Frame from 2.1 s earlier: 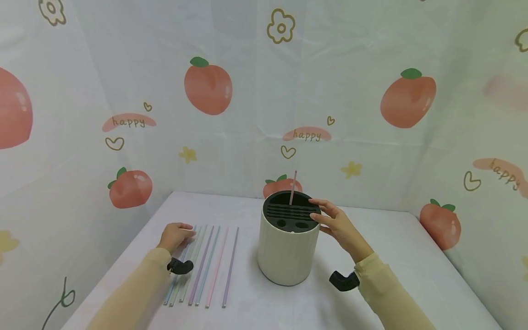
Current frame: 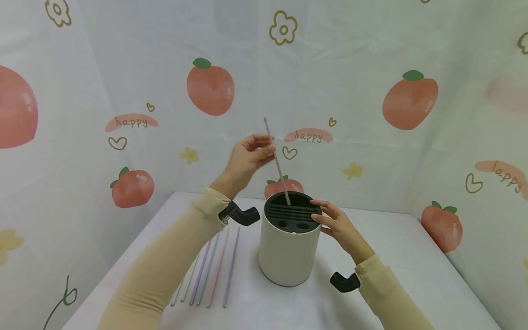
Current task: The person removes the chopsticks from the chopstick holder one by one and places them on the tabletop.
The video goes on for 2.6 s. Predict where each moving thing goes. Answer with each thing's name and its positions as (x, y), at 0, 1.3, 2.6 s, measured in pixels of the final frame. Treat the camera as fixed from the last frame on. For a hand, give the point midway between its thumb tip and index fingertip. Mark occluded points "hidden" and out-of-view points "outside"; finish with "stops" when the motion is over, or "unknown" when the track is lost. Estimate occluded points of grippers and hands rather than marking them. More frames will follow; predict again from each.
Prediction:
pink chopstick: (277, 162) (170, 258) (175, 260)
left hand: (270, 144) (177, 227) (182, 241)

